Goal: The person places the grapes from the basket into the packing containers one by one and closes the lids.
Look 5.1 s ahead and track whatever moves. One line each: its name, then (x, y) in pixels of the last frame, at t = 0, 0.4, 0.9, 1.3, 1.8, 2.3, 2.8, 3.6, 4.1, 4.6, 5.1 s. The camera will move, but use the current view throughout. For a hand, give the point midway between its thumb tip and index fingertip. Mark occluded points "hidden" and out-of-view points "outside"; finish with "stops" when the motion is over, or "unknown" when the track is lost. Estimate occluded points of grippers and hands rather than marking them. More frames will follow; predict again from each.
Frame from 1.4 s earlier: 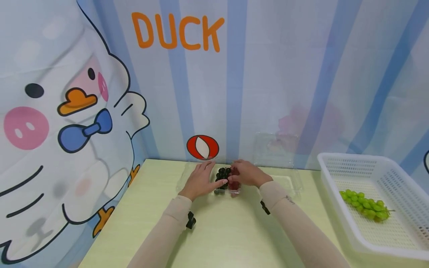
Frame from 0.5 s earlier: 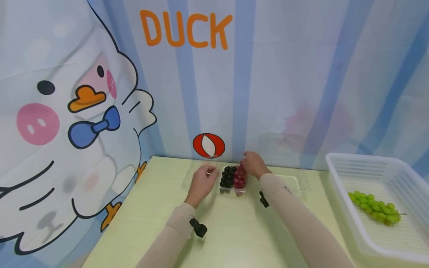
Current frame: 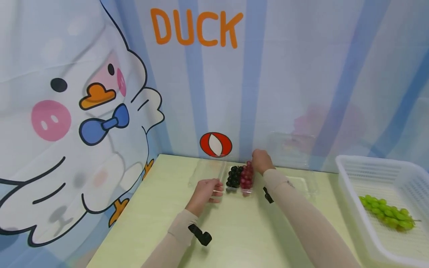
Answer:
left hand: (220, 179) (219, 184) (214, 183) (210, 182) (208, 180) (203, 176) (200, 175) (194, 169) (195, 167) (199, 165) (205, 166)

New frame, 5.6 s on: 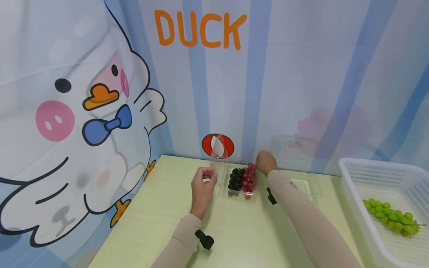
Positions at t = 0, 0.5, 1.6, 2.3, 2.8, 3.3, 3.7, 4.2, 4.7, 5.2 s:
clear plastic clamshell container: (232, 173) (235, 173) (239, 174) (241, 176) stops
left hand: (215, 169) (221, 172) (230, 181) (232, 184) (233, 186) (233, 188) (233, 188) (233, 188) (233, 188) (235, 184)
right hand: (254, 161) (252, 159) (253, 151) (253, 151) (253, 153) (254, 158) stops

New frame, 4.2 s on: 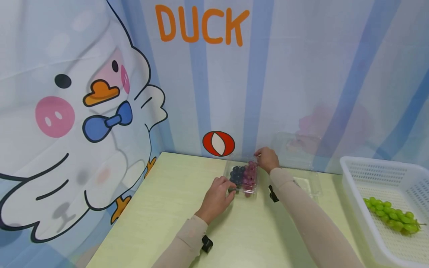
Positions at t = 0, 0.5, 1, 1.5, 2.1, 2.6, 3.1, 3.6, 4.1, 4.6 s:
left hand: (234, 186) (234, 186) (235, 182) (242, 179) stops
right hand: (253, 155) (253, 154) (255, 156) (257, 160) (256, 172) (253, 181) (250, 184) (247, 188) stops

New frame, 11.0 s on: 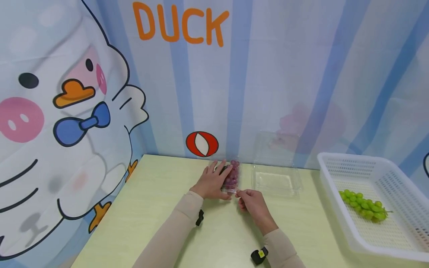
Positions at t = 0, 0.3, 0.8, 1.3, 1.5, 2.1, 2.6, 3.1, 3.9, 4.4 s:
right hand: (234, 189) (235, 188) (240, 182) (248, 178) (252, 176) (266, 169) (283, 169) (303, 173) (325, 175) (334, 172)

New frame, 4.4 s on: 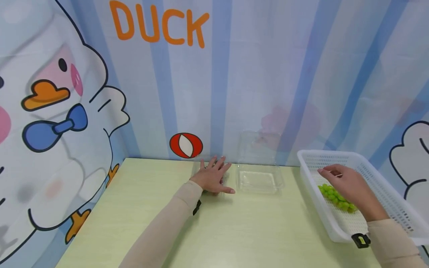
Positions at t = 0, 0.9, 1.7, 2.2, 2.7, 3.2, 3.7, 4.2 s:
right hand: (312, 168) (321, 166) (324, 167) (324, 167) (325, 168) (325, 169) (323, 172) (321, 175)

